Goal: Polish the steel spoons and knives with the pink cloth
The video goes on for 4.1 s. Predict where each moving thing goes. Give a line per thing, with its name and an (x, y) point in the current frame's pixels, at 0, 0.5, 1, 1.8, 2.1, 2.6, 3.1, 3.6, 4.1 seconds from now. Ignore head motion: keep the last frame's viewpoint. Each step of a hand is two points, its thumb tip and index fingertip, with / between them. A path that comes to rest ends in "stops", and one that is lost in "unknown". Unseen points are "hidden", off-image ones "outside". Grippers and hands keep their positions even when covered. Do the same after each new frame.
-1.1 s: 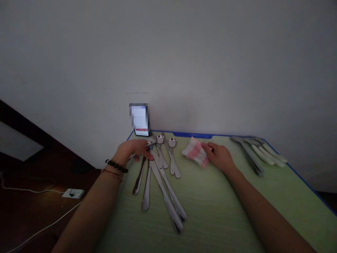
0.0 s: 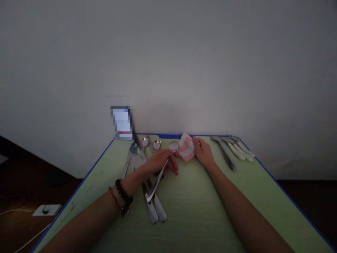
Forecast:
long-handled steel spoon: (163, 171) (162, 182) (164, 169) (169, 171) (171, 170) (171, 170) (172, 173) (175, 158) (175, 158)
pink and white striped cloth: (186, 148) (182, 150) (184, 145) (178, 143) (180, 143) (180, 144) (178, 148) (189, 140) (186, 138)
left hand: (176, 150)/(178, 157) (180, 164)/(175, 173) (176, 153)/(175, 160) (178, 156)/(176, 166) (179, 156)/(177, 167) (180, 157)/(176, 170) (181, 159)/(174, 172) (177, 155)/(175, 168) (178, 156)/(171, 167)
right hand: (194, 137)/(195, 147) (190, 140)/(192, 149) (194, 137)/(196, 146) (189, 139)/(185, 144) (188, 143)/(186, 140) (185, 145)/(183, 140) (182, 147)/(178, 143) (192, 137)/(189, 136) (191, 138)/(190, 136)

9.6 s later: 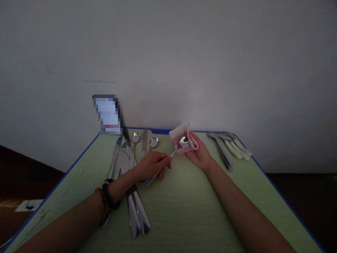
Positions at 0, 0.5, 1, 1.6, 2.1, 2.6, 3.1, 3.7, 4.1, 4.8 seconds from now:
long-handled steel spoon: (167, 160) (167, 160) (167, 160) (167, 160) (167, 162) (173, 157) (175, 153) stops
pink and white striped cloth: (183, 138) (183, 138) (183, 138) (182, 140) (179, 140) (192, 135) stops
left hand: (171, 159)/(170, 169) (171, 158)/(169, 169) (171, 158)/(169, 169) (171, 159)/(169, 169) (172, 160)/(170, 171) (172, 159)/(171, 168) (172, 159)/(173, 165) (172, 160)/(173, 167) (172, 160)/(172, 169) (172, 158)/(162, 171)
right hand: (188, 130)/(182, 134) (188, 130)/(183, 133) (188, 130)/(182, 134) (181, 140)/(178, 141) (178, 140)/(177, 143) (192, 129)/(188, 134) (203, 129)/(191, 127) (187, 133)/(185, 133) (193, 129)/(191, 132) (190, 130)/(187, 131)

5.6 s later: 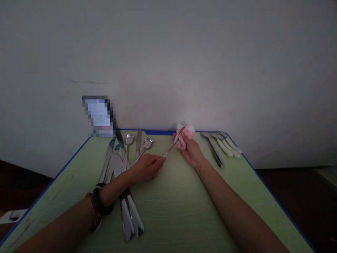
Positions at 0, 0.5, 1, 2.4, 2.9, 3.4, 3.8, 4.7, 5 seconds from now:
left hand: (166, 159)/(156, 172) (165, 156)/(157, 171) (164, 157)/(168, 151) (166, 164)/(171, 151) (166, 164)/(171, 150) (165, 163)/(170, 150) (166, 164)/(171, 151) (167, 165)/(161, 176) (167, 163)/(161, 174)
right hand: (182, 131)/(179, 131) (199, 129)/(187, 128) (186, 129)/(182, 131) (181, 131)/(180, 133) (192, 127)/(182, 133) (179, 135)/(178, 132) (183, 130)/(180, 134) (181, 133)/(179, 134) (181, 136)/(178, 131)

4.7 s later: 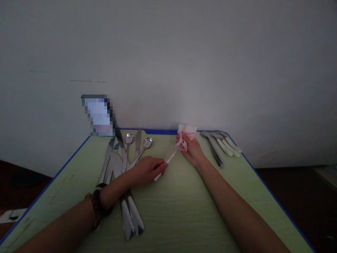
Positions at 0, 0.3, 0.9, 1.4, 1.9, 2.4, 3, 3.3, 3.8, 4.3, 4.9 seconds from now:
long-handled steel spoon: (172, 155) (171, 154) (170, 153) (171, 153) (172, 155) (169, 156) (171, 156) (170, 157) (172, 153) (170, 147) (171, 152)
pink and white striped cloth: (186, 136) (183, 137) (181, 135) (181, 135) (189, 133) (178, 141) (188, 134) (184, 136) (189, 133) (176, 139) (184, 136)
left hand: (167, 164)/(161, 175) (167, 162)/(161, 173) (167, 161)/(161, 172) (167, 163)/(159, 172) (167, 168)/(159, 176) (167, 167)/(158, 176) (168, 169)/(155, 180) (169, 169)/(155, 180) (167, 163)/(158, 176) (166, 160)/(159, 170) (166, 161)/(162, 173)
right hand: (181, 132)/(179, 133) (181, 135)/(178, 131) (185, 135)/(182, 131) (179, 132)/(179, 131) (184, 130)/(183, 130) (175, 140)/(171, 140) (184, 132)/(181, 131) (181, 134)/(177, 137) (186, 129)/(183, 130) (174, 135)/(168, 139) (183, 130)/(180, 131)

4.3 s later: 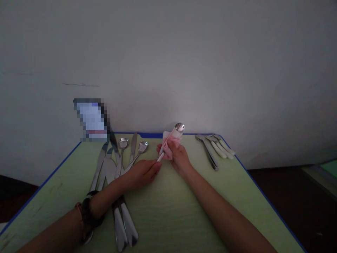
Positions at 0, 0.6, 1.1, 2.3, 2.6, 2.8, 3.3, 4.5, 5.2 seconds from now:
long-handled steel spoon: (164, 151) (166, 156) (167, 150) (167, 147) (166, 146) (166, 144) stops
pink and white striped cloth: (171, 143) (179, 140) (178, 140) (172, 141) (170, 142) (169, 144) (166, 147) stops
left hand: (161, 164)/(154, 175) (161, 166)/(156, 178) (157, 158)/(150, 174) (160, 161)/(158, 171) stops
right hand: (168, 139)/(163, 143) (177, 134)/(174, 135) (181, 133)/(175, 134) (169, 139)/(165, 140) (166, 142)/(162, 142) (164, 144)/(161, 144) (159, 152)/(157, 148) (158, 153)/(160, 156) (158, 153)/(159, 156)

